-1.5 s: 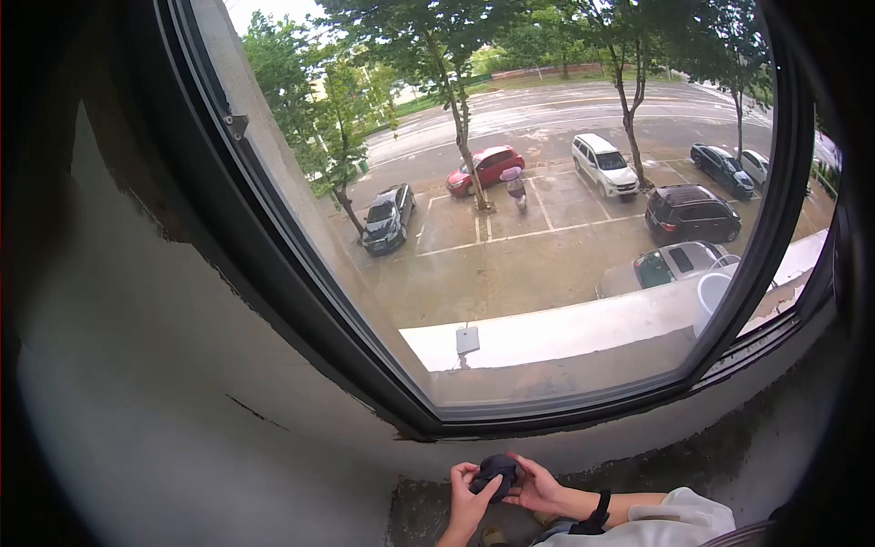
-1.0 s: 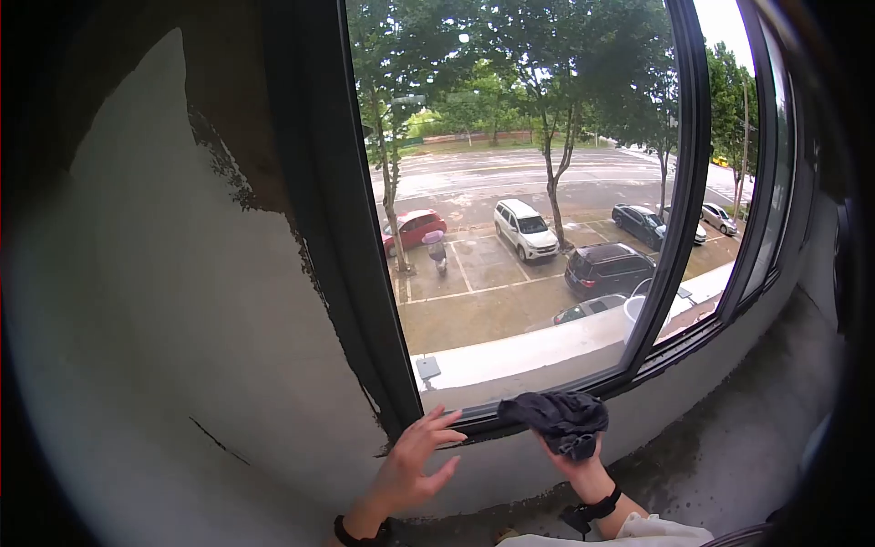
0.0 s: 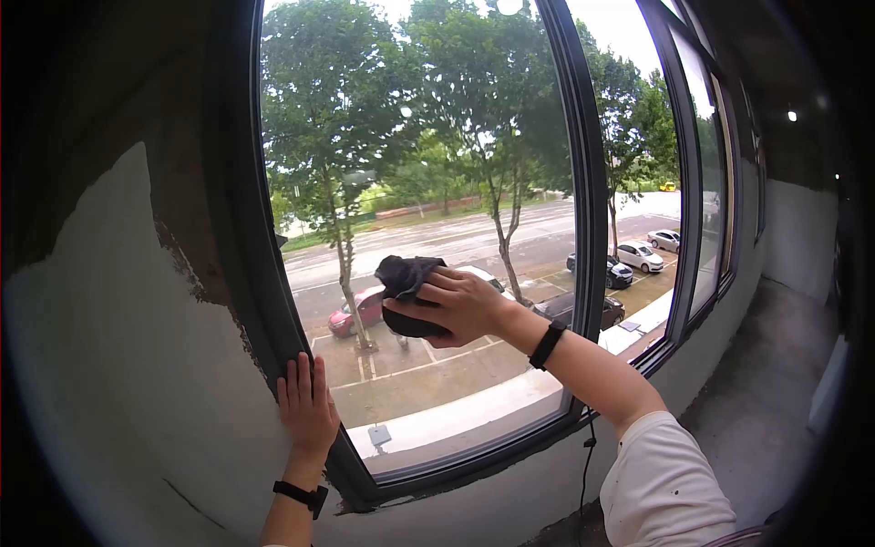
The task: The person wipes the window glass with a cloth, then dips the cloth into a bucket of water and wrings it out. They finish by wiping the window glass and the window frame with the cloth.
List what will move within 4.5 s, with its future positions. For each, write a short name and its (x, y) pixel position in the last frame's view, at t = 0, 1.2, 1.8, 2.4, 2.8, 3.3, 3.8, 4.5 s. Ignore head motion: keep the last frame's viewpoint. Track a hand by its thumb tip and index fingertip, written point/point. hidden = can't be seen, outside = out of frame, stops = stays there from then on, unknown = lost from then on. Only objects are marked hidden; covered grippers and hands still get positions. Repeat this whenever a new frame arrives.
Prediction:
dark grey cloth: (413, 294) (538, 195) (497, 277) (522, 264) (556, 260) (416, 243) (522, 152) (452, 285)
right hand: (429, 332)/(389, 304) (521, 200)/(539, 159) (498, 298)/(484, 250) (515, 270)/(522, 233) (554, 273)/(551, 234) (404, 266)/(404, 209) (505, 162)/(521, 118) (458, 319)/(430, 281)

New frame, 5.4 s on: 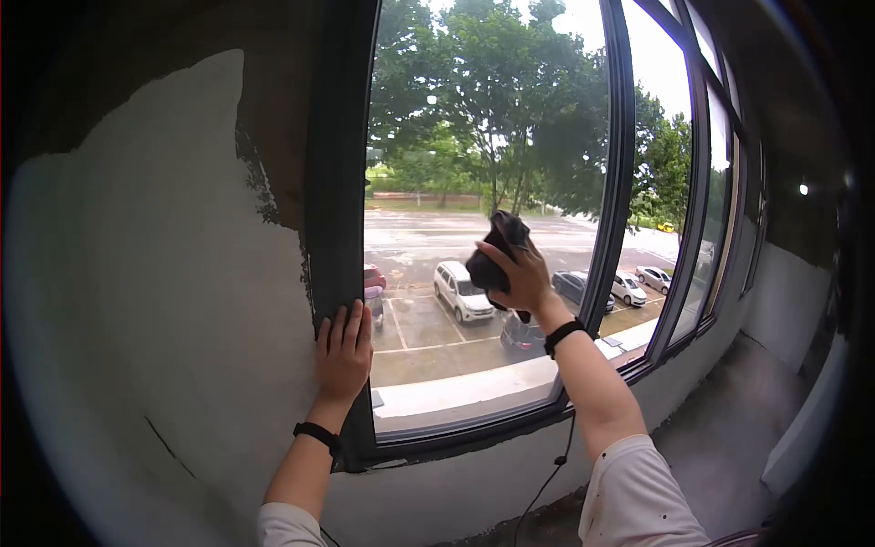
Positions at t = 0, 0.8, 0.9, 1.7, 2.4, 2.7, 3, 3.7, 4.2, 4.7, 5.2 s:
dark grey cloth: (498, 256) (447, 181) (504, 260) (431, 275) (423, 259) (508, 306) (539, 170) (542, 281) (450, 250) (567, 219) (446, 291)
left hand: (363, 338)/(367, 308) (361, 341)/(363, 312) (360, 339)/(363, 311) (357, 341)/(362, 311) (357, 341)/(363, 311) (358, 340)/(364, 311) (358, 339)/(366, 311) (364, 332)/(365, 320) (361, 333)/(363, 331) stops
right hand: (493, 285)/(477, 245) (431, 220)/(418, 171) (500, 286)/(481, 252) (426, 310)/(402, 269) (407, 299)/(407, 238) (513, 334)/(485, 314) (518, 164)/(544, 137) (542, 300)/(523, 279) (438, 275)/(435, 232) (555, 226)/(560, 192) (440, 319)/(422, 289)

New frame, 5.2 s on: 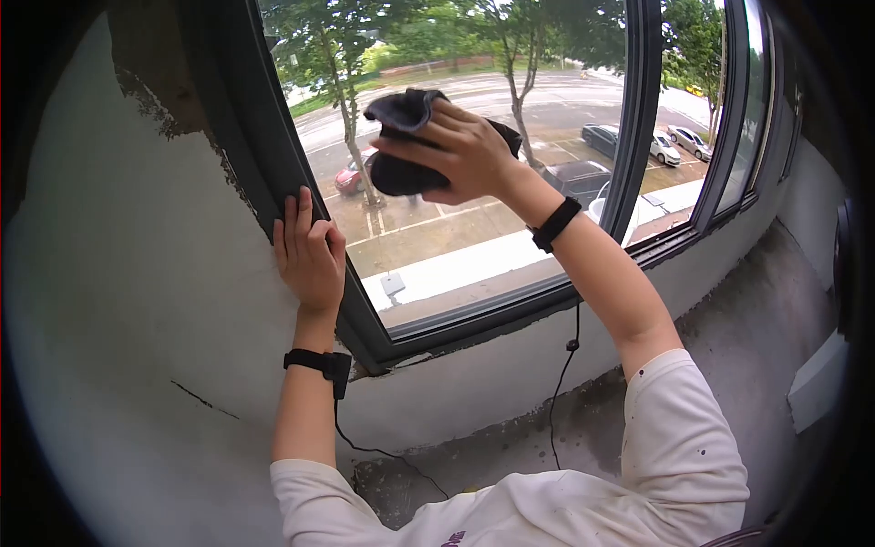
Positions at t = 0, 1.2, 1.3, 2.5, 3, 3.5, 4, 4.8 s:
dark grey cloth: (417, 141) (575, 131) (576, 112) (552, 246) (469, 209) (615, 155) (538, 244) (517, 257)
left hand: (330, 225)/(328, 225) (327, 226)/(328, 222) (327, 227)/(327, 221) (321, 230)/(318, 210) (325, 228)/(316, 203) (324, 228)/(325, 198) (321, 229)/(326, 199) (322, 234)/(319, 208)
right hand: (422, 180)/(376, 144) (555, 154)/(562, 112) (554, 127)/(577, 84) (554, 261)/(544, 247) (471, 233)/(461, 218) (614, 158)/(622, 127) (531, 265)/(522, 246) (511, 268)/(501, 260)

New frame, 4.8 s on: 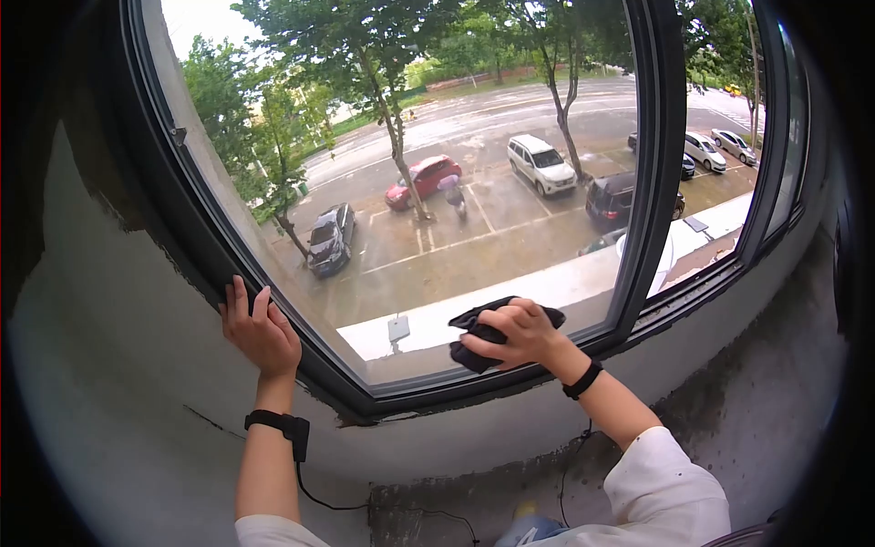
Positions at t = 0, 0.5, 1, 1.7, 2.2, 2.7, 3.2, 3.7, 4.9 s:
dark grey cloth: (492, 332) (440, 221) (633, 235) (547, 258) (405, 339) (485, 185) (542, 315) (396, 332) (592, 175)
left hand: (271, 308)/(263, 285) (269, 306)/(260, 290) (271, 307)/(262, 293) (273, 304)/(266, 296) (272, 303)/(261, 306) stops
right hand: (485, 344)/(469, 338) (428, 243)/(412, 195) (630, 227)/(656, 199) (542, 269)/(536, 241) (410, 362)/(389, 356) (481, 218)/(497, 137) (526, 335)/(544, 297) (395, 355)/(357, 329) (586, 202)/(581, 139)

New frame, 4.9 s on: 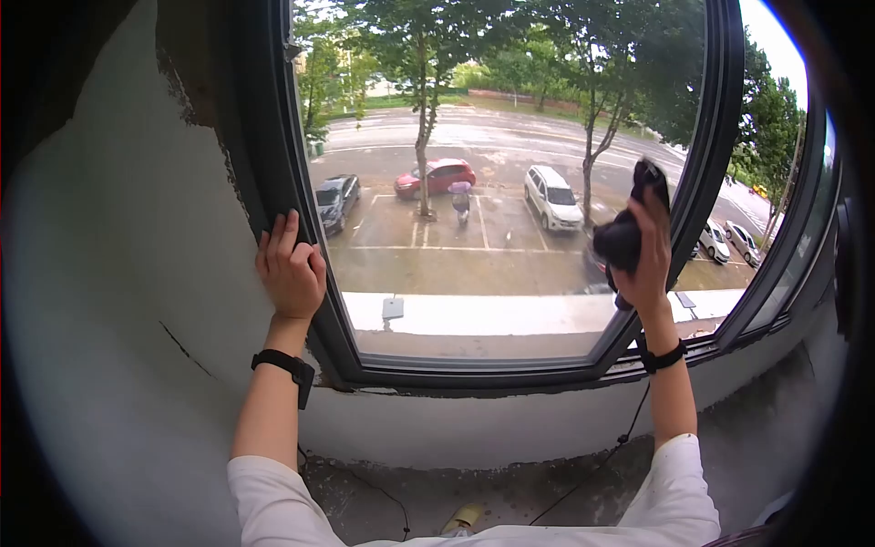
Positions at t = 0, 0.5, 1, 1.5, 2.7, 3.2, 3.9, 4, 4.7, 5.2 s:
dark grey cloth: (630, 230) (457, 339) (424, 257) (555, 306) (584, 227) (574, 307) (501, 345) (541, 341) (489, 301) (546, 44)
right hand: (617, 249)/(633, 201) (448, 350)/(440, 344) (424, 284)/(412, 255) (556, 326)/(547, 300) (573, 256)/(591, 195) (571, 340)/(569, 296) (500, 360)/(473, 338) (536, 368)/(521, 337) (487, 330)/(465, 291) (520, 70)/outside

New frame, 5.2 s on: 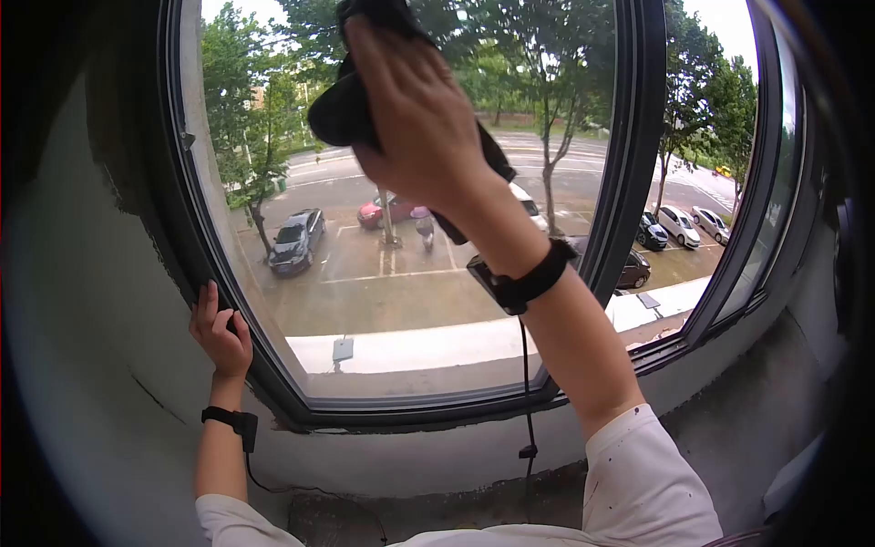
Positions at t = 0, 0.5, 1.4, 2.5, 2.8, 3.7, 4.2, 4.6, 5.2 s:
dark grey cloth: (383, 93) (491, 345) (493, 319) (532, 107) outside outside (523, 152) (284, 63) outside
right hand: (366, 126)/(364, 25) (504, 368)/(471, 337) (507, 345)/(479, 304) (539, 128)/(531, 34) (323, 1)/outside (343, 17)/outside (528, 186)/(523, 91) (297, 109)/(256, 14) outside

